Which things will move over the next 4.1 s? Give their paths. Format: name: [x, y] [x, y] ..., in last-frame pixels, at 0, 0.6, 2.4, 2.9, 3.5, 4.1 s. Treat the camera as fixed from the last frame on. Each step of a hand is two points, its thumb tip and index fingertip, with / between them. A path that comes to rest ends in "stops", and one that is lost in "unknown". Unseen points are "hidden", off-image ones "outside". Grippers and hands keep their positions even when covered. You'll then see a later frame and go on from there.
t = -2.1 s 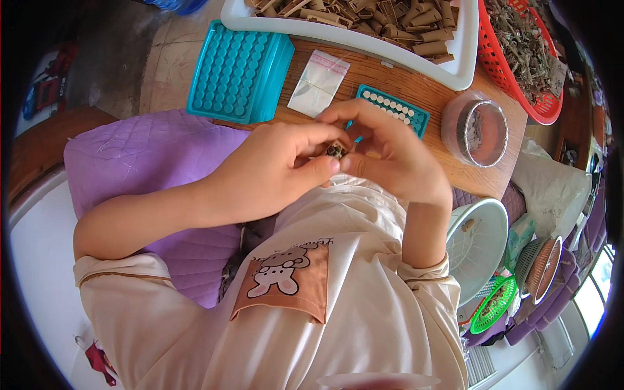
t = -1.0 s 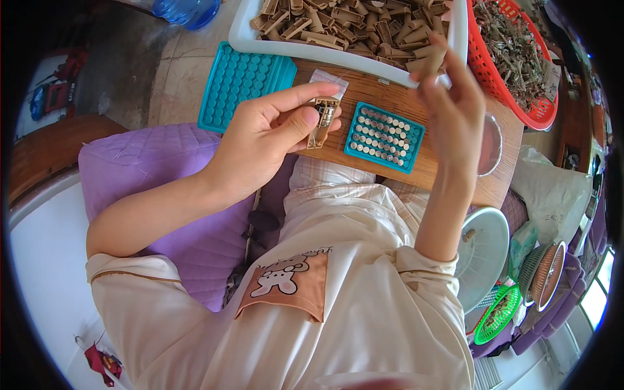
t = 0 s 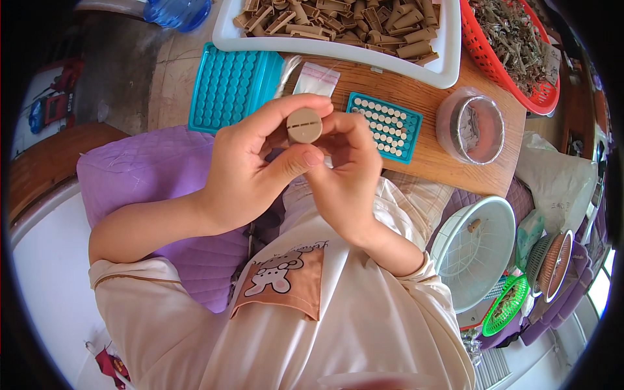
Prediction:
brown plastic half-shell with LED circuit: [303, 118] [315, 162] [316, 152] [311, 156] [307, 145] [305, 143]
brown plastic half-shell cover: [305, 132] [315, 175] [319, 154] [314, 157] [309, 146] [306, 145]
small clear plastic pull tab: hidden hidden [478, 116] [478, 124] [351, 122] [322, 125]
left hand: [319, 148]/[321, 104] [326, 206]/[326, 151] [316, 151]/[325, 138] [316, 135]/[327, 137] [300, 121]/[316, 134] [302, 114]/[317, 129]
right hand: [299, 141]/[315, 119] [275, 180]/[278, 162] [483, 118]/[481, 113] [486, 124]/[483, 121] [366, 120]/[367, 119] [335, 123]/[337, 123]

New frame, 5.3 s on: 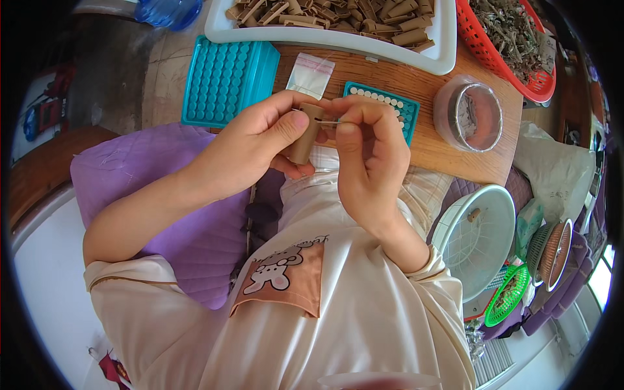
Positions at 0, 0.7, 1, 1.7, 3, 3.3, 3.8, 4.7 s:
brown plastic half-shell with LED circuit: [304, 134] [304, 138] [300, 137] [313, 138] [483, 228] hidden hidden hidden
brown plastic half-shell cover: [306, 136] [306, 139] [301, 139] [319, 141] [486, 228] hidden hidden hidden
small clear plastic pull tab: [329, 122] [322, 126] [315, 122] hidden hidden hidden hidden hidden
left hand: [307, 109]/[325, 110] [307, 113]/[325, 112] [305, 116]/[319, 116] [314, 150]/[326, 116] [302, 154]/[305, 141] [305, 181]/[329, 127] [304, 180]/[326, 147] [315, 158]/[328, 129]
right hand: [345, 122]/[344, 122] [332, 127]/[336, 124] [324, 121]/[327, 118] [347, 127]/[351, 101] [494, 236]/[498, 226] [494, 147]/[494, 127] [448, 42]/[450, 47] outside

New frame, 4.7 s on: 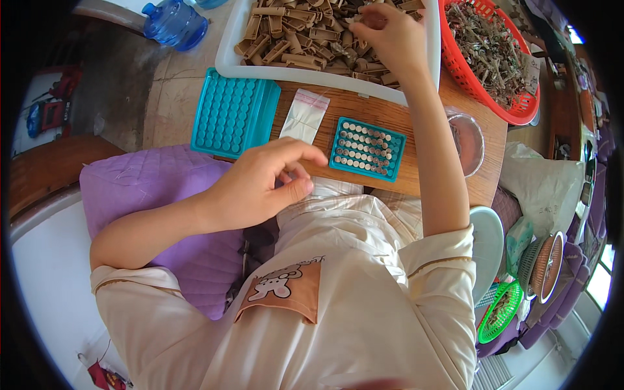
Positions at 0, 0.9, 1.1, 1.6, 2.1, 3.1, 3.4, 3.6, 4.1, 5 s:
brown plastic half-shell: hidden [312, 166] [286, 156] [273, 178] [266, 171] [298, 161] [296, 166] [291, 145] [283, 142] [289, 139]
small circuit board with LED wire: [353, 21] [342, 119] [363, 140] [320, 179] [313, 170] [314, 167] [305, 171] [294, 154] [282, 136] [287, 129]
left hand: [309, 189]/[321, 163] [312, 193]/[317, 154] [296, 169]/[304, 156] [315, 212]/[313, 161] [309, 183]/[315, 156] [311, 199]/[313, 138] [310, 199]/[316, 142] [302, 173]/[309, 126] [283, 141]/[296, 110] [275, 122]/[298, 110]
right hand: [357, 26]/[366, 11] [324, 167]/[335, 137] [344, 158]/[355, 155] [324, 185]/[331, 190] [319, 177]/[328, 162] [316, 182]/[327, 174] [308, 188]/[314, 179] [306, 180]/[311, 169] [293, 168]/[310, 150] [300, 168]/[306, 132]

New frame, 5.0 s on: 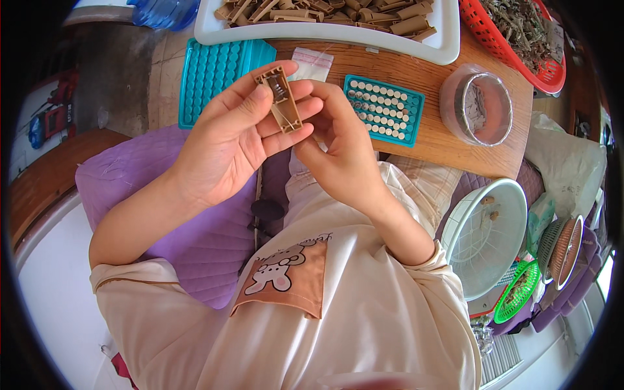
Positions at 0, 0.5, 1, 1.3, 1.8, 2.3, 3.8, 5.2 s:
brown plastic half-shell: [280, 99] [300, 121] [298, 125] [295, 128] [303, 145] [307, 150] [296, 148] [311, 151]
small circuit board with LED wire: [277, 89] [300, 128] [295, 109] [292, 112] [304, 129] [308, 135] [301, 133] [312, 145]
silver button batteries: hidden hidden hidden hidden [405, 115] [389, 128] [304, 134] [319, 147]
left hand: [257, 82]/[289, 65] [296, 134]/[307, 95] [293, 114]/[308, 91] [296, 114]/[309, 95] [308, 134]/[320, 117] [312, 147]/[323, 118] [300, 132]/[320, 126] [312, 157]/[324, 132]
right hand: [298, 134]/[302, 90] [288, 124]/[299, 89] [308, 121]/[295, 115] [353, 111]/[345, 103] [414, 113]/[417, 107] [384, 131]/[392, 124] [322, 172]/[314, 155] [323, 154]/[330, 146]

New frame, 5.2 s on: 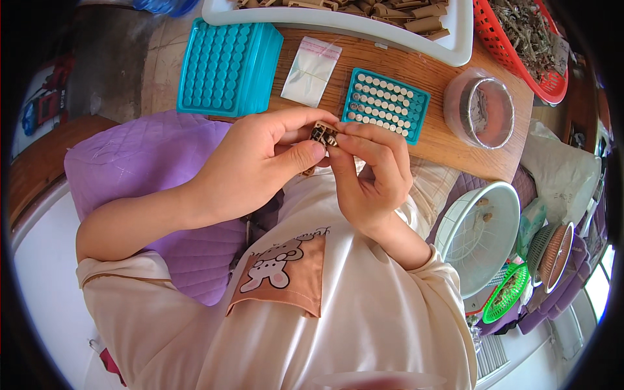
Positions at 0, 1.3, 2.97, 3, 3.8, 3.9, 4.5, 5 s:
brown plastic half-shell: [321, 141] [313, 142] [308, 123] [307, 123] [303, 84] [304, 82] [287, 58] [299, 63]
small circuit board with LED wire: [322, 136] [318, 125] hidden hidden [303, 71] [305, 68] [295, 66] hidden
silver button batteries: [329, 137] [321, 127] hidden hidden [308, 73] [309, 70] hidden hidden
brown plastic half-shell cover: hidden hidden hidden hidden [418, 45] [402, 48] [318, 63] [314, 65]
left hand: [323, 148]/[334, 123] [320, 131]/[336, 120] [314, 109]/[328, 108] [315, 110]/[328, 109] [293, 77]/[313, 54] [295, 75]/[313, 48] [292, 75]/[300, 32] [307, 87]/[312, 40]
right hand: [331, 145]/[341, 137] [413, 127]/[416, 122] outside outside [430, 53]/[435, 39] [417, 58]/[420, 43] [306, 96]/[313, 74] [300, 98]/[312, 87]

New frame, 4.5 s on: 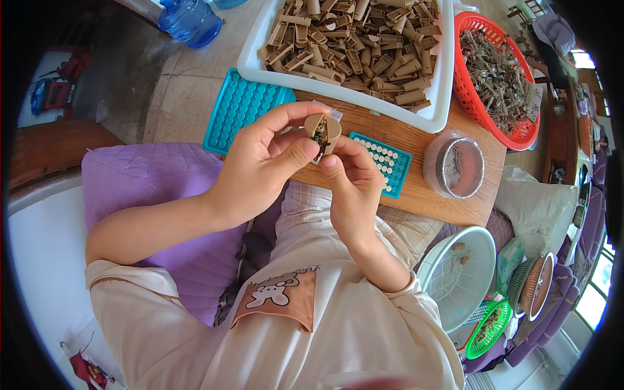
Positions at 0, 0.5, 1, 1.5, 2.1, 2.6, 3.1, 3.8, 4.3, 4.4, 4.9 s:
brown plastic half-shell: [316, 131] [320, 133] [342, 162] [341, 160] [341, 165] [337, 165] [339, 175] [342, 184] [341, 186] [338, 184] [334, 181]
brown plastic half-shell cover: [332, 134] [330, 136] [341, 172] [344, 163] [343, 168] [339, 167] [341, 176] [344, 186] [342, 186] [339, 185] [336, 182]
small clear plastic pull tab: hidden hidden hidden hidden [462, 164] [462, 171] [377, 167] [362, 175] [356, 177] [351, 176] [349, 170]
left hand: [320, 146]/[325, 110] [329, 155]/[332, 117] [359, 188]/[354, 158] [349, 131]/[363, 147] [343, 163]/[353, 151] [336, 149]/[349, 149] [338, 152]/[347, 157] [350, 164]/[358, 168] [347, 166]/[354, 170] [344, 167]/[350, 170] [338, 161]/[346, 168]
right hand: [321, 158]/[327, 141] [316, 158]/[325, 150] [303, 186]/[304, 179] [454, 157]/[456, 154] [462, 166]/[462, 160] [472, 166]/[469, 160] [388, 165]/[396, 152] [370, 180]/[378, 177] [361, 180]/[368, 179] [358, 179]/[363, 177] [351, 168]/[357, 167]

